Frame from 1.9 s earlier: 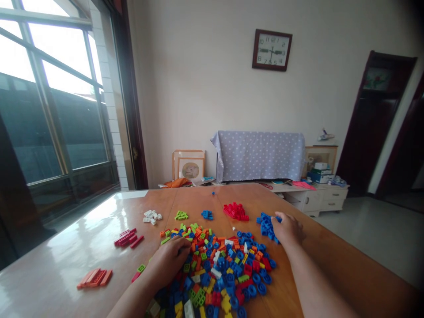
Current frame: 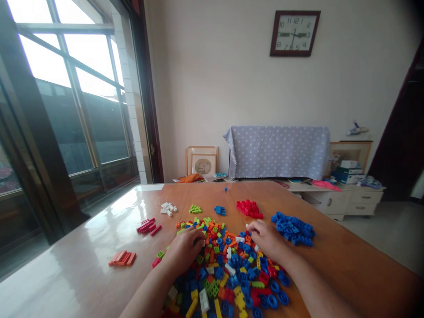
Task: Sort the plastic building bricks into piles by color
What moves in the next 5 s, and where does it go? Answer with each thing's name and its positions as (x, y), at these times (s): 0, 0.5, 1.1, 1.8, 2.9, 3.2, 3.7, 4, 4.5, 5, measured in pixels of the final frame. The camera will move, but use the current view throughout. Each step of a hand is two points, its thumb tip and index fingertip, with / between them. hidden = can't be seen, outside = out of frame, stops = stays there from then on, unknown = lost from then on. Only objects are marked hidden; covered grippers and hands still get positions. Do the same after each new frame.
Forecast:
long magenta brick: hidden hidden hidden (221, 245) (147, 223) (150, 224) (148, 226) (147, 226) (147, 226) hidden
left hand: (203, 241)/(205, 243) (205, 241)/(206, 245) (206, 242)/(207, 247) (219, 251)/(226, 247) (154, 217)/(152, 219) (155, 228)/(152, 227) (153, 228)/(148, 228) (145, 223)/(141, 220) (139, 217)/(147, 220) (143, 218)/(150, 221)
right hand: (254, 232)/(248, 233) (258, 237)/(251, 236) (249, 233)/(245, 234) (222, 246)/(225, 256) (232, 244)/(233, 254) (231, 243)/(231, 251) (231, 243)/(230, 251) (232, 243)/(232, 253) (232, 244)/(232, 254) (233, 240)/(233, 251)

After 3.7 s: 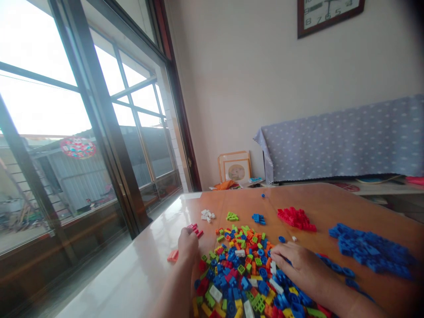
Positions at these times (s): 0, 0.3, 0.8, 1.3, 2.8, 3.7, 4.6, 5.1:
white brick: (240, 254) (240, 254) (240, 254) (240, 254) (244, 250) (242, 249) (213, 215) (213, 214)
left hand: (197, 231)/(193, 231) (190, 226)/(187, 224) (185, 220)/(191, 224) (188, 222)/(194, 225) (245, 253)/(252, 250) (246, 250)/(252, 241) (213, 223)/(215, 221) (212, 223)/(214, 223)
right hand: (273, 254)/(273, 263) (274, 254)/(276, 265) (274, 255)/(276, 266) (275, 251)/(277, 263) (278, 258)/(277, 263) (272, 260)/(270, 255) (278, 250)/(274, 254) (278, 249)/(274, 253)

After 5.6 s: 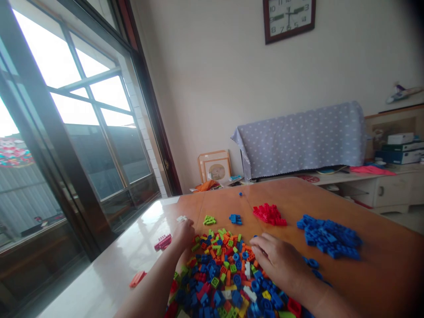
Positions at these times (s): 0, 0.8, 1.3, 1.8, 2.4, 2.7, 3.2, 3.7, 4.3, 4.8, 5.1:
pile of mixed-color bricks: (225, 274) (225, 274) (225, 274) (225, 274) (225, 274) (225, 274) (225, 274) (225, 274) (225, 274) (232, 302) (232, 293)
left hand: (192, 228)/(196, 226) (250, 279)/(253, 267) (191, 231)/(193, 221) (190, 229)/(194, 224) (194, 226)/(195, 225) (172, 222)/(177, 220) (171, 244)/(171, 249) (172, 245)/(173, 246) (174, 250)/(178, 247) outside/(185, 285) outside/(199, 273)
right hand: (256, 247)/(250, 250) (257, 248)/(253, 254) (256, 247)/(252, 255) (255, 247)/(251, 254) (255, 247)/(252, 254) (255, 247)/(252, 254) (255, 250)/(251, 256) (254, 248)/(251, 255) (261, 240)/(257, 244) (236, 304)/(229, 267) outside/(211, 295)

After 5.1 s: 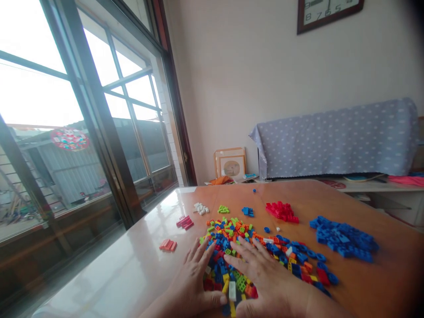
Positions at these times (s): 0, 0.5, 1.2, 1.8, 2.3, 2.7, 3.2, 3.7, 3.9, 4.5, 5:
left hand: (222, 306)/(215, 244) (222, 315)/(221, 250) outside/(225, 253) (195, 288)/(201, 280) (196, 264)/(200, 260) (202, 215)/(203, 222) (209, 225)/(204, 235) (213, 228)/(205, 238) (216, 231)/(208, 240) stops
right hand: outside/(225, 259) (249, 317)/(232, 253) (263, 228)/(259, 225) (274, 224)/(271, 224) (273, 227)/(271, 227) (282, 226)/(279, 222) (286, 224)/(285, 218) (293, 232)/(293, 236) (290, 251)/(296, 258) (287, 261)/(288, 261) (292, 249)/(292, 254)

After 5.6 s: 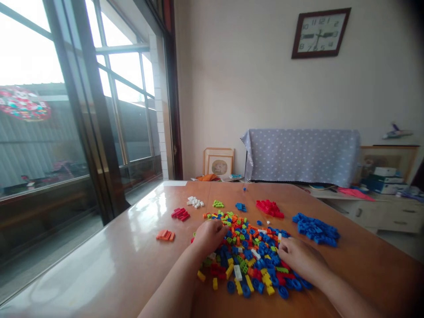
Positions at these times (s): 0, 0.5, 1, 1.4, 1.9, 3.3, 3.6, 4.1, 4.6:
left hand: (228, 227)/(219, 237) (228, 228)/(219, 238) (227, 228)/(220, 238) (228, 227)/(219, 236) (233, 232)/(229, 238) (237, 236)/(241, 234) (230, 229)/(232, 222) (223, 217)/(221, 219) (205, 210)/(201, 212)
right hand: (282, 250)/(287, 258) (278, 249)/(286, 256) (276, 245)/(283, 253) (268, 233)/(277, 244) (257, 230)/(264, 239) (242, 232)/(239, 235) (245, 232)/(241, 237) (247, 232)/(243, 239) (246, 233)/(244, 241)

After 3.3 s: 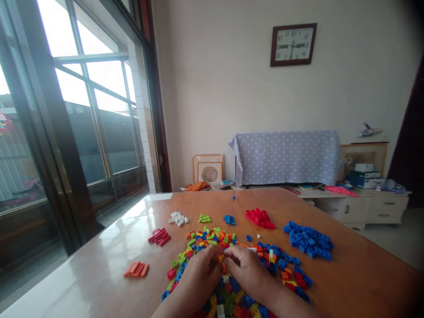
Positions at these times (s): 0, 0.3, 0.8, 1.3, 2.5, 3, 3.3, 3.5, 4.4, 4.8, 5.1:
small yellow brick: (219, 258) hidden hidden hidden (196, 229) (184, 223) hidden hidden hidden hidden (188, 224)
left hand: (220, 267)/(225, 264) (212, 258)/(215, 247) (204, 242)/(203, 244) (184, 234)/(179, 236) (199, 233)/(194, 233) (187, 227)/(184, 228) unknown
right hand: (226, 260)/(223, 264) (230, 260)/(225, 265) (232, 260)/(228, 268) (231, 261)/(229, 271) (231, 262)/(230, 273) (230, 262)/(230, 271) (239, 243)/(235, 250) (239, 243)/(235, 249) (236, 247)/(233, 253) stops

